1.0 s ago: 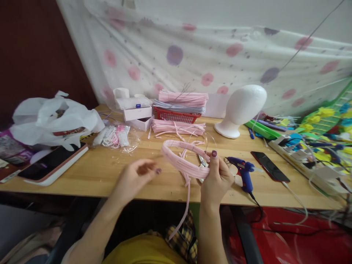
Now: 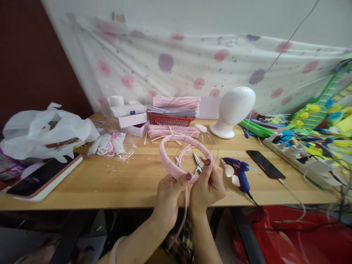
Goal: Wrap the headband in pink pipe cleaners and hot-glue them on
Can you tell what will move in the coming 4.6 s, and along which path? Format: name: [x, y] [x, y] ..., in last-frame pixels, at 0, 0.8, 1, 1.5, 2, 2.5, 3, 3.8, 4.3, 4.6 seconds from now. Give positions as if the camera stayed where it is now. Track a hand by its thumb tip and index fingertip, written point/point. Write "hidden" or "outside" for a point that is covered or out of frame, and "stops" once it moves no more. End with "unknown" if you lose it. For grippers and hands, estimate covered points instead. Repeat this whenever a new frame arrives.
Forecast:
pink wrapped headband ring with wire spokes: [186, 157] [186, 157] [187, 158] [187, 159] [188, 161] [187, 161] [187, 162] [177, 162] [175, 161] [174, 162]
left hand: [192, 174]/[192, 174] [170, 177]/[164, 178] [162, 172]/[159, 172] [152, 170]/[144, 166] [153, 170]/[145, 162] [133, 172]/[131, 175] [122, 168]/[132, 166] [116, 158]/[104, 164] [122, 145]/[101, 160] [124, 140]/[110, 149]
right hand: [208, 162]/[200, 158] [215, 156]/[205, 156] [217, 156]/[206, 155] [218, 158]/[206, 157] [216, 157]/[206, 158] [217, 158]/[206, 159] [215, 157]/[204, 159] [204, 160]/[195, 162] [202, 159]/[195, 161] [205, 159]/[196, 161]

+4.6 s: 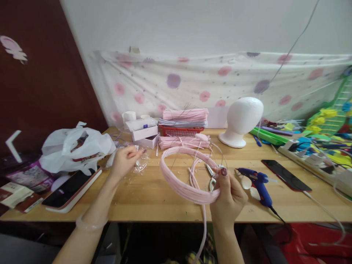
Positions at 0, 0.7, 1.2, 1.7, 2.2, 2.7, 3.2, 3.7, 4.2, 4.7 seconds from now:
pink wrapped headband ring with wire spokes: [190, 174] [173, 178] [160, 182] [162, 184] [161, 186] [160, 183] [163, 183] [171, 183] [176, 181] [175, 181]
left hand: [141, 153]/[130, 162] [134, 154]/[129, 169] [143, 198]/[139, 174] [140, 183]/[142, 186] [143, 187]/[141, 191] [146, 184]/[145, 180] [146, 182]/[146, 183] [130, 187]/[128, 193] [127, 186]/[128, 190] [127, 193]/[123, 196]
right hand: [221, 171]/[211, 173] [198, 166]/[192, 170] [181, 163]/[181, 167] [182, 163]/[183, 168] [181, 164]/[182, 169] [184, 165]/[182, 168] [187, 166]/[184, 170] [194, 165]/[191, 169] stops

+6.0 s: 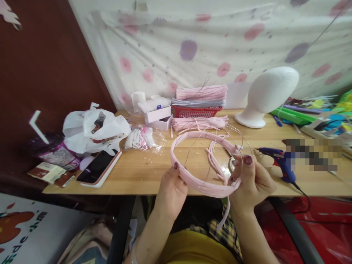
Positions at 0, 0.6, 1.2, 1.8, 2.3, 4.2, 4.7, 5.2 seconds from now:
pink wrapped headband ring with wire spokes: [206, 163] [205, 160] [203, 163] [205, 163] [215, 153] [185, 151] stops
left hand: [180, 165]/[176, 166] [180, 160]/[180, 160] [185, 166]/[182, 166] [182, 163]/[181, 168] [199, 173]/[198, 170] [209, 179]/[211, 182] [212, 174]/[220, 173] [225, 150]/[228, 149]
right hand: [244, 159]/[231, 158] [238, 162]/[227, 160] [235, 172]/[231, 167] [238, 180]/[234, 174] [244, 167]/[239, 160] unknown

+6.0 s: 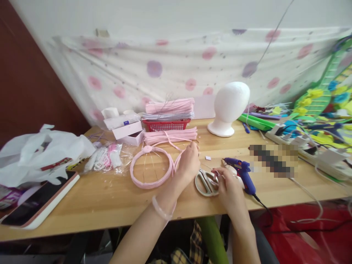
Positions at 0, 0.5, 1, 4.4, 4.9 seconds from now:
left hand: [195, 155]/[199, 150] [213, 167]/[214, 158] [215, 184]/[214, 187] [163, 207]/[172, 205] [173, 219]/[178, 216]
right hand: [219, 174]/[212, 174] [233, 167]/[220, 167] [239, 174]/[232, 189] unknown

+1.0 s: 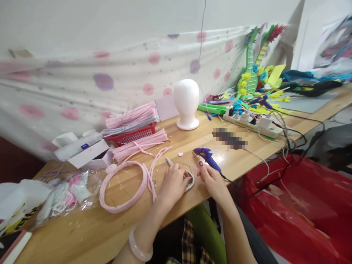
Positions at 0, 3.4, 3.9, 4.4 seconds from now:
left hand: [187, 177]/[188, 180] [127, 228]/[138, 221] [140, 236]/[147, 230] [133, 230]/[138, 221]

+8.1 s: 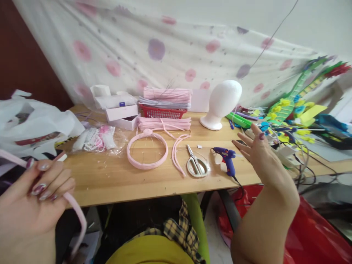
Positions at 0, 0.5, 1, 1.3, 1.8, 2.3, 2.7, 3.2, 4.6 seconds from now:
long pink pipe cleaner: hidden hidden hidden [145, 178] [176, 223] [177, 219] [159, 213] [137, 216] [167, 182]
right hand: [258, 130]/[251, 124] [235, 136]/[211, 134] [201, 157]/[198, 139] [230, 136]/[208, 153] [207, 109]/[202, 122] [200, 80]/[182, 117] [164, 184]/[161, 151] [149, 215]/[152, 163] unknown

